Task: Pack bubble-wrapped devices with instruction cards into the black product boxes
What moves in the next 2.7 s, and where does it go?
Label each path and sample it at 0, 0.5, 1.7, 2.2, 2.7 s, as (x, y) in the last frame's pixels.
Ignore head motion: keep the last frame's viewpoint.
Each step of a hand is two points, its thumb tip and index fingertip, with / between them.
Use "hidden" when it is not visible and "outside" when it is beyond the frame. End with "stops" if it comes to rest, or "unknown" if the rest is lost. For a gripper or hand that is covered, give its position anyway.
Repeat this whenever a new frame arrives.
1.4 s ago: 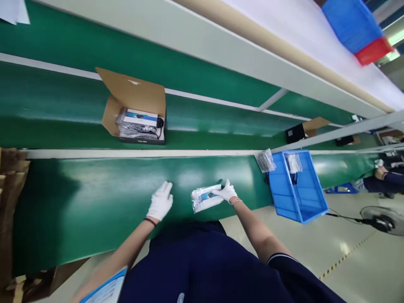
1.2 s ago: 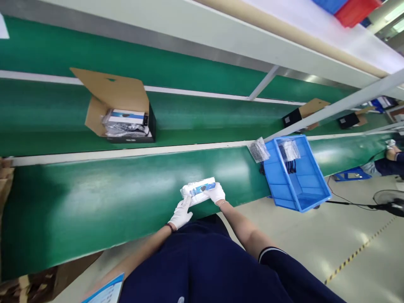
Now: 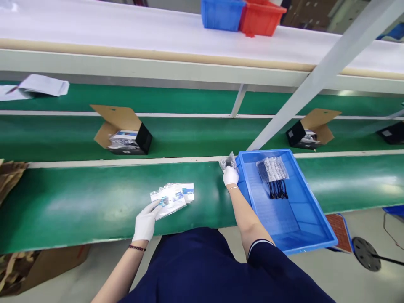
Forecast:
bubble-wrapped device with black cable: (226, 164) (181, 183) (175, 181) (183, 214) (184, 195)
stack of bagged instruction cards: (173, 199) (162, 205) stops
left hand: (161, 205)/(161, 201) (178, 186)/(182, 183) (180, 188)/(187, 182) (185, 207)/(186, 207) (185, 209)/(188, 200)
right hand: (224, 171)/(224, 171) (184, 198)/(187, 178) (204, 179)/(195, 178) (190, 190)/(191, 193) (183, 217)/(181, 200)

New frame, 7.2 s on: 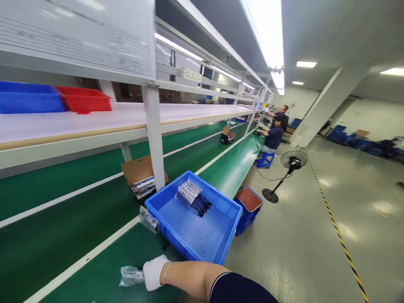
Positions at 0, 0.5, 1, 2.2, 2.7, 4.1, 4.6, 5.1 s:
bubble-wrapped device with black cable: (133, 275) (136, 271) (142, 272) (148, 265) (148, 270) hidden hidden outside
right hand: (147, 287)/(148, 274) (149, 281)/(150, 272) (154, 276)/(158, 267) (155, 274)/(162, 263) (153, 273)/(161, 270) unknown

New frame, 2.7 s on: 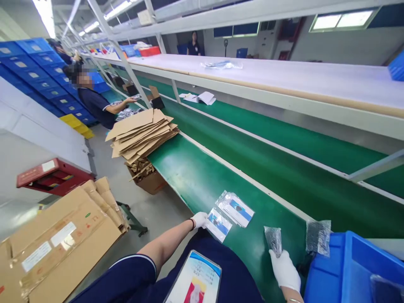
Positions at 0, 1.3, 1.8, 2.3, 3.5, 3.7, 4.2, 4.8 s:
bubble-wrapped device with black cable: (273, 241) hidden hidden (241, 210) (247, 212) (247, 212) (247, 215) (248, 216)
bagged blue and white instruction card: (218, 225) (218, 227) (232, 222) hidden hidden hidden hidden hidden
left hand: (211, 221)/(209, 222) (213, 229)/(207, 224) (224, 218)/(228, 213) (245, 205)/(245, 200) (248, 213)/(248, 209) (248, 215)/(248, 210) (250, 217)/(248, 212) (253, 218)/(250, 213)

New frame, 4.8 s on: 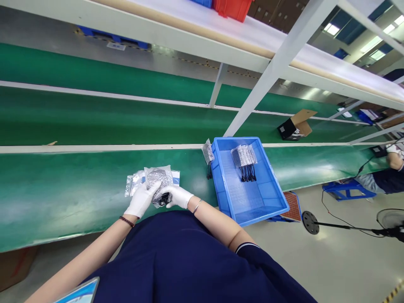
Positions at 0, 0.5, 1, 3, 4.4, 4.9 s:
bubble-wrapped device with black cable: (159, 183) (158, 183) (158, 184) (167, 186) (155, 194) (155, 185)
left hand: (161, 181)/(161, 179) (160, 182)/(159, 181) (160, 183)/(159, 181) (164, 187)/(165, 184) (158, 193)/(159, 187) (105, 185)/(111, 181)
right hand: (160, 193)/(160, 194) (158, 194)/(159, 195) (158, 196)/(158, 196) (158, 206)/(158, 206) (159, 207)/(154, 206) (151, 193)/(155, 192)

